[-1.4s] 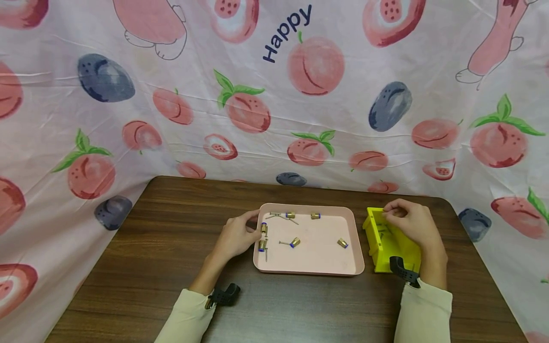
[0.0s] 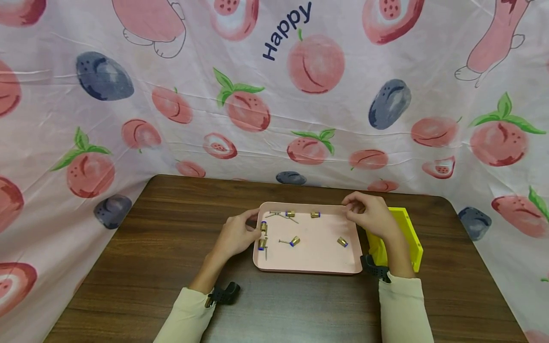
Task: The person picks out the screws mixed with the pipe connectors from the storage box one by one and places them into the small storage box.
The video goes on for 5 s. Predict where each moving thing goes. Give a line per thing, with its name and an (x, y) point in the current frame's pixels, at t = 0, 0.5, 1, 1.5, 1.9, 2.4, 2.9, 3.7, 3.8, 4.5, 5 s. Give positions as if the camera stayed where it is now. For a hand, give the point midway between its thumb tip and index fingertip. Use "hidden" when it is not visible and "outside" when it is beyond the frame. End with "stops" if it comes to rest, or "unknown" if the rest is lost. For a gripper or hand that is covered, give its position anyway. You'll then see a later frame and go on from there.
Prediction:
right hand: (335, 209) (326, 210) (320, 212) (305, 209) (295, 208) (287, 215) (286, 221) (283, 225) (284, 225) (287, 223) (289, 220)

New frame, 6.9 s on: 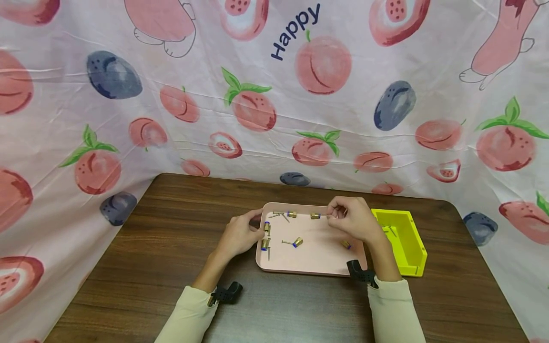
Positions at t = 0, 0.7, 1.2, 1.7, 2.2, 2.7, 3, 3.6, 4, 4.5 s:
small metal screw: (326, 215) (343, 213) (356, 212) (371, 210) (387, 212) (395, 215) (394, 222) hidden hidden hidden
right hand: (320, 216) (337, 214) (351, 213) (366, 213) (381, 214) (387, 216) (386, 219) (387, 218) (378, 213) (363, 211)

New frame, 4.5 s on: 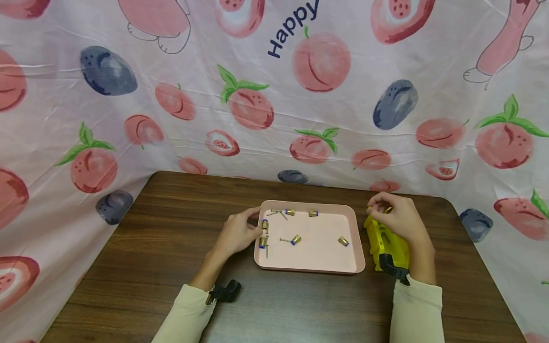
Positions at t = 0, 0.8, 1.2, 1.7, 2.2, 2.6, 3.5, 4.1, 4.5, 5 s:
right hand: (360, 209) (336, 211) (321, 214) (307, 216) (294, 217) (283, 219) (277, 239) (278, 237) (279, 234) (280, 230)

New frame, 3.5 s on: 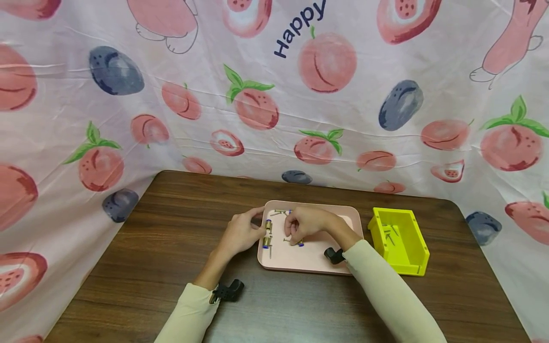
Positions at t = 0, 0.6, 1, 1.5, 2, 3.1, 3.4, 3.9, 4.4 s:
small metal screw: (288, 240) (286, 237) (286, 237) (288, 233) (289, 230) (303, 222) (309, 220) (320, 218) (332, 218)
right hand: (281, 239) (282, 237) (283, 234) (284, 230) (285, 227) (300, 221) (304, 221) (314, 219) (327, 221)

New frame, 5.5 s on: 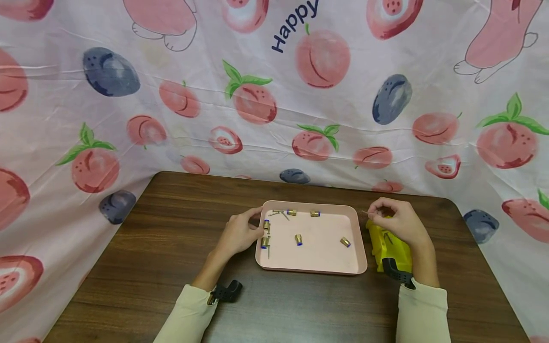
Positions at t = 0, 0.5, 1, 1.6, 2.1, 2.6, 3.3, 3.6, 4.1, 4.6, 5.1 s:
small metal screw: (366, 212) (385, 213) (395, 215) (395, 223) hidden hidden hidden hidden hidden hidden hidden
right hand: (360, 215) (379, 214) (388, 215) (389, 216) (386, 214) (373, 208) (348, 209) (337, 210) (314, 210) (295, 203) (281, 208)

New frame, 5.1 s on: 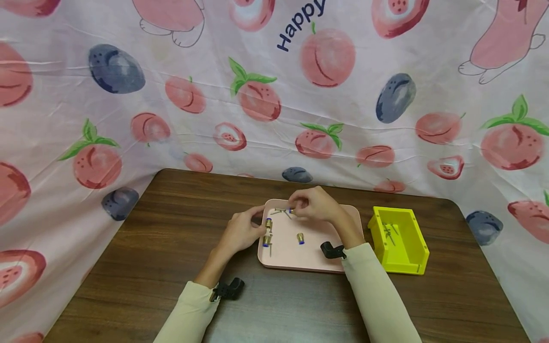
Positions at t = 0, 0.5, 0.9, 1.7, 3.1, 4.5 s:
small metal screw: (287, 214) (287, 214) (286, 217) (283, 225) (291, 219) (330, 216)
right hand: (284, 207) (278, 214) (278, 218) (278, 222) (288, 218) (324, 218)

